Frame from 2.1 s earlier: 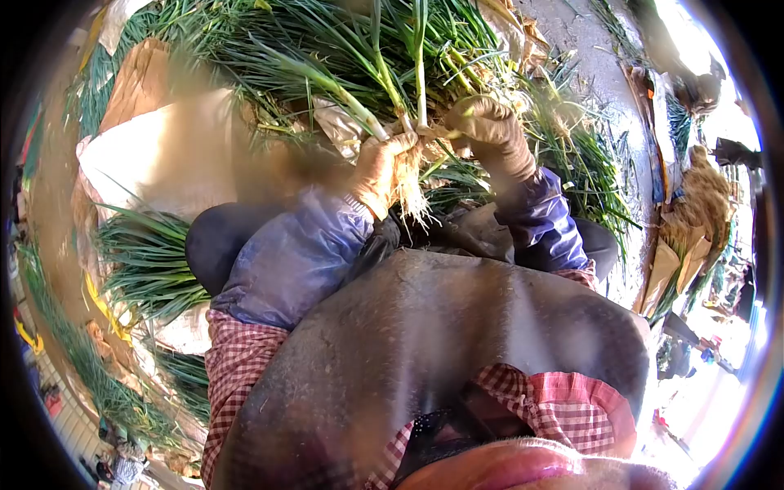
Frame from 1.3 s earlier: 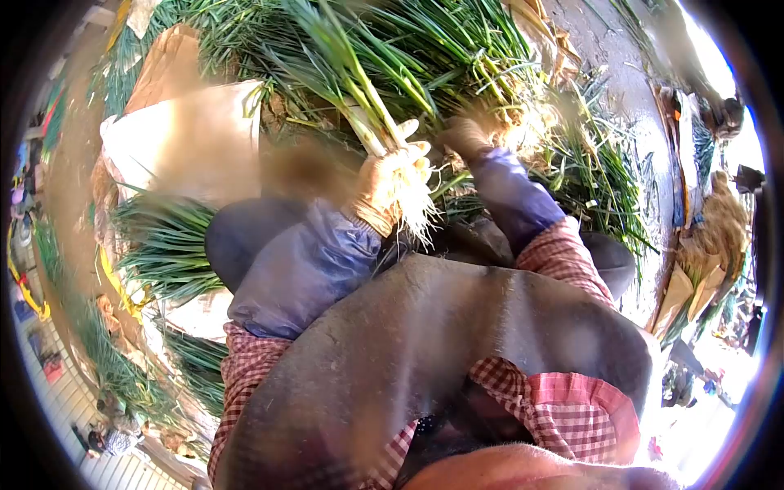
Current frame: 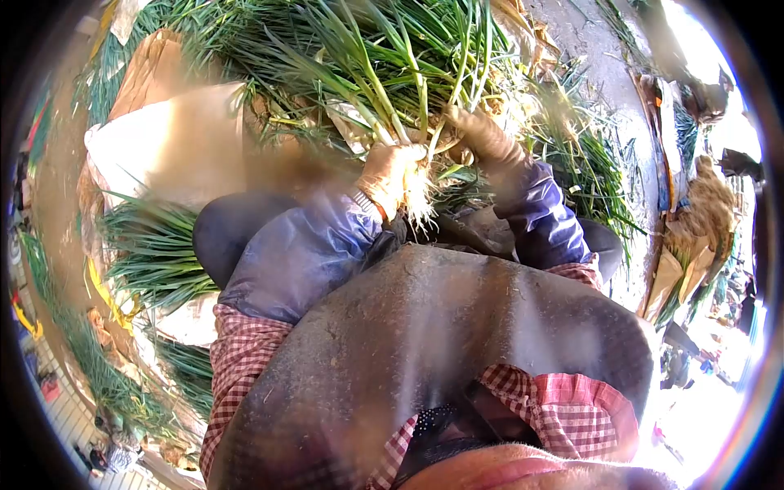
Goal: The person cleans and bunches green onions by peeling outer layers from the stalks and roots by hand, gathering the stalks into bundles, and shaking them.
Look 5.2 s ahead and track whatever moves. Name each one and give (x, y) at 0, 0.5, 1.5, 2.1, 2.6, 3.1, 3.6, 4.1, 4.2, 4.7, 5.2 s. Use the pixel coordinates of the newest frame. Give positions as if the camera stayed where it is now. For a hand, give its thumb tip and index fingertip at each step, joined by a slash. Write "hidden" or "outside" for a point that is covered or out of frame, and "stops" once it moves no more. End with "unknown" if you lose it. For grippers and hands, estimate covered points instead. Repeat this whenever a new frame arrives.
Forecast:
bunch of green onions with roots: (390, 104) (378, 100) (380, 122) (344, 132) (331, 117) (370, 117) (391, 120) (387, 123) (387, 121) (388, 120) (394, 126)
left hand: (421, 148)/(425, 154) (411, 131)/(409, 125) (416, 146)/(422, 145) (387, 162)/(393, 130) (381, 149)/(381, 128) (419, 146)/(423, 143) (437, 159)/(437, 151) (432, 154)/(429, 151) (429, 151)/(425, 151) (420, 148)/(424, 148) (419, 161)/(417, 158)
right hand: (448, 111)/(443, 132) (538, 141)/(526, 135) (483, 134)/(476, 124) (430, 133)/(429, 120) (482, 59)/(478, 68) (446, 125)/(430, 131) (439, 84)/(434, 82) (465, 99)/(463, 100) (453, 114)/(448, 108) (474, 226)/(465, 213) (437, 177)/(433, 172)

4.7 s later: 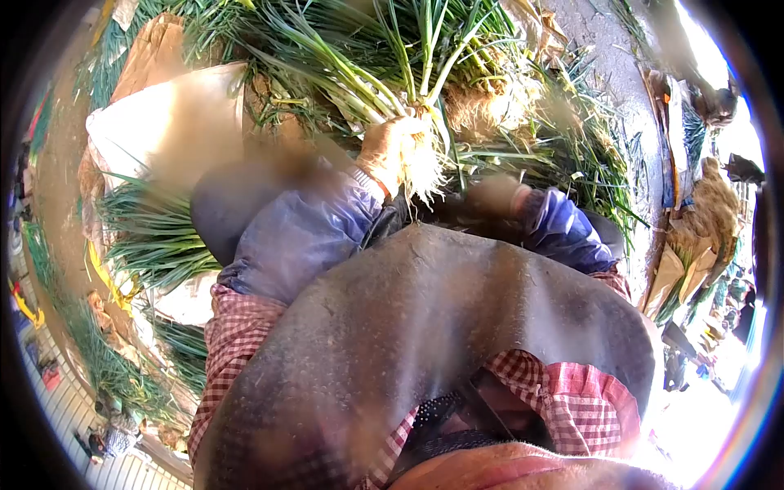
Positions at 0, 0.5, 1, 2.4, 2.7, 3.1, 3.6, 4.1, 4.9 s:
bunch of green onions with roots: (386, 96) (392, 102) (399, 99) (397, 90) (391, 91) (414, 101) (400, 99) (386, 103) (381, 97)
left hand: (417, 123)/(421, 124) (417, 137)/(415, 134) (431, 138)/(443, 136) (425, 128)/(439, 121) (427, 124)/(440, 119) (444, 147)/(447, 147) (433, 149)/(433, 151) (422, 150)/(425, 149) (416, 138)/(419, 140)
right hand: (473, 207)/(465, 193) (435, 153)/(431, 148) (440, 95)/(422, 94) (480, 103)/(471, 98) (597, 141)/(591, 138) (462, 113)/(450, 105) (474, 86)/(469, 78) (467, 61)/(465, 62) (428, 114)/(426, 116)

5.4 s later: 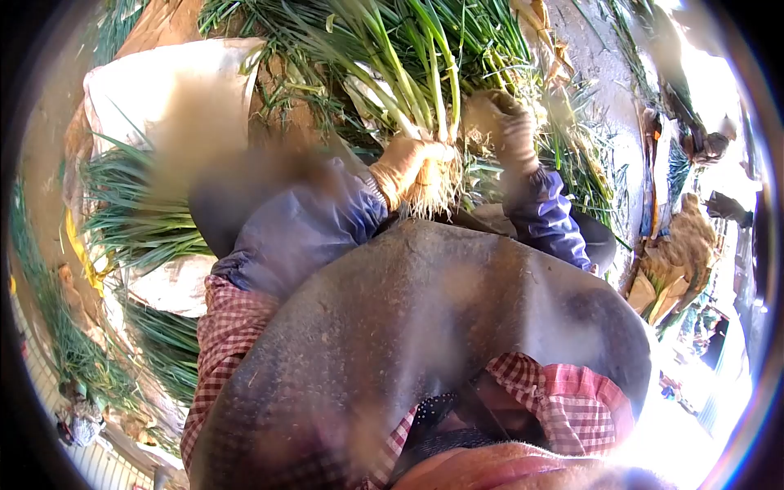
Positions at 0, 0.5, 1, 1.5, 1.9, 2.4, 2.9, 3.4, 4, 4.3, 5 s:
bunch of green onions with roots: (419, 98) (439, 106) (415, 93) (422, 94) (424, 92) (423, 95) (425, 97) (419, 92) (416, 90) (411, 88) (412, 94)
left hand: (445, 148)/(450, 149) (452, 186)/(464, 163) (442, 147)/(449, 136) (449, 143)/(455, 133) (455, 139)/(461, 133) (449, 137)/(455, 130) (448, 142)/(458, 142) (448, 128)/(458, 129) (447, 137)/(450, 129) (447, 128)/(454, 128) (422, 134)/(443, 129)
right hand: (481, 100)/(476, 97) (494, 4)/outside (497, 104)/(507, 104) (512, 100)/(518, 103) (559, 96)/(562, 103) (563, 99)/(556, 94) (453, 121)/(435, 124) (495, 90)/(484, 83) (461, 63)/(459, 71) (478, 86)/(476, 73) (511, 135)/(496, 86)

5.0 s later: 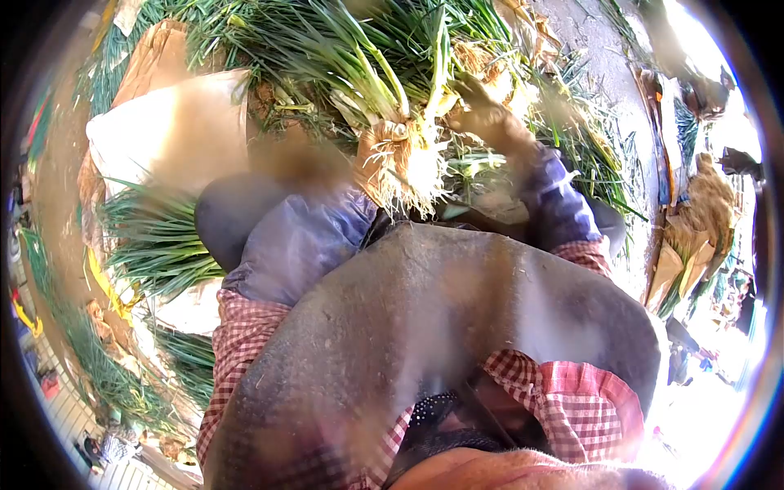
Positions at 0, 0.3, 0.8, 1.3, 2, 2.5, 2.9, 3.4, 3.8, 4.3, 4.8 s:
bunch of green onions with roots: (380, 98) (384, 99) (381, 84) (377, 97) (389, 91) (388, 90) (386, 89) (385, 95) (392, 101) (412, 103) (435, 110)
left hand: (396, 134)/(418, 126) (406, 125)/(426, 128) (401, 126)/(426, 124) (386, 157)/(398, 138) (418, 131)/(434, 126) (417, 136)/(431, 129) (416, 128)/(435, 117) (388, 119)/(422, 119) (400, 139)/(413, 135) (434, 144)/(451, 147) (441, 147)/(465, 141)
right hand: (484, 118)/(464, 72) (435, 113)/(426, 108) (446, 175)/(438, 161) (447, 121)/(465, 129) (426, 126)/(412, 114) (459, 82)/(456, 76) (446, 96)/(440, 95) (431, 185)/(440, 179) (442, 111)/(432, 99) (464, 119)/(459, 113) (513, 126)/(509, 122)

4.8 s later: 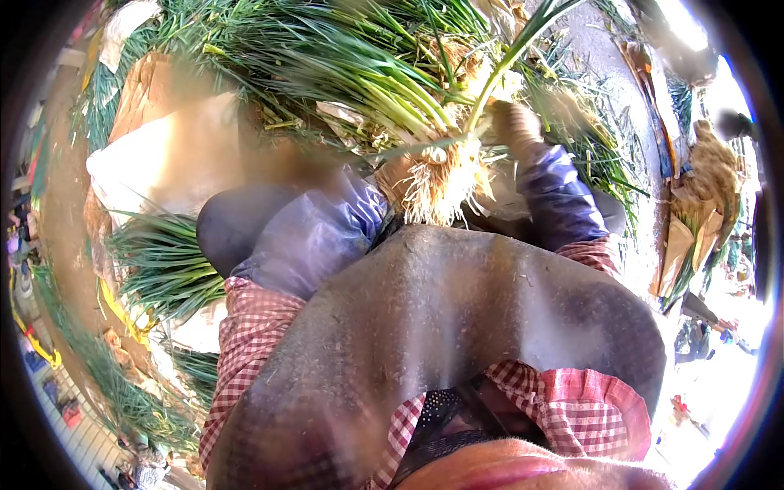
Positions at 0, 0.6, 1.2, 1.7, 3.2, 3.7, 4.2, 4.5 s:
bunch of green onions with roots: (410, 110) (407, 106) (398, 108) (384, 90) (374, 91) (370, 90) stops
left hand: (421, 147)/(445, 137) (436, 142)/(460, 130) (428, 138)/(450, 131) (407, 126)/(437, 103) (397, 121)/(420, 105) (392, 121)/(421, 99) (396, 118)/(417, 98) (390, 121)/(418, 100)
right hand: (498, 115)/(494, 113) (466, 140)/(448, 117) (497, 121)/(481, 114) (468, 80)/(461, 75) (448, 71)/(437, 71) (436, 89)/(429, 92) (438, 110)/(437, 114) (449, 172)/(452, 175)

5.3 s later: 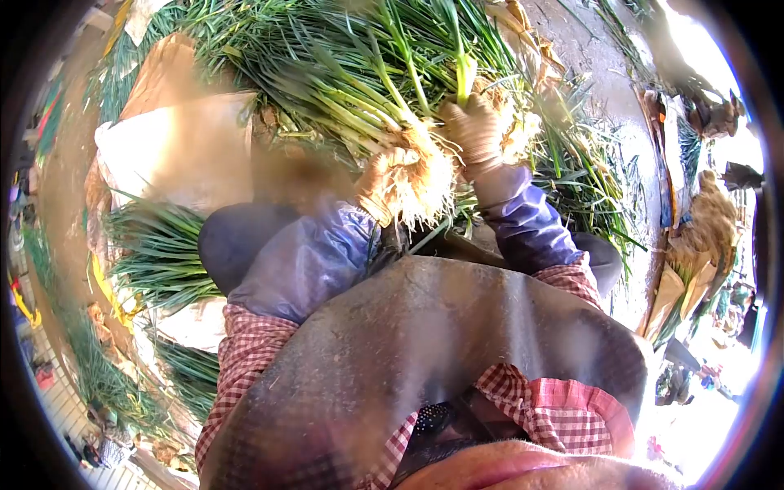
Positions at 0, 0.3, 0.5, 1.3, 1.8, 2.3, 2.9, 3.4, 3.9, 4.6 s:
bunch of green onions with roots: (380, 116) (388, 127) (382, 124) (386, 120) (386, 125) (385, 129) (384, 130) (338, 134) (338, 127) (373, 133)
left hand: (410, 154)/(431, 130) (421, 164)/(439, 146) (412, 157)/(429, 137) (411, 159)/(434, 146) (407, 165)/(437, 142) (408, 166)/(429, 144) (402, 167)/(430, 167) (361, 168)/(398, 145) (354, 181)/(395, 143) (393, 182)/(426, 143)
right hand: (445, 104)/(444, 96) (454, 88)/(449, 87) (457, 109)/(456, 108) (439, 129)/(436, 127) (441, 134)/(433, 125) (463, 146)/(452, 139) (438, 155)/(441, 151) (429, 137)/(433, 130) (408, 155)/(410, 159) (496, 111)/(498, 112)

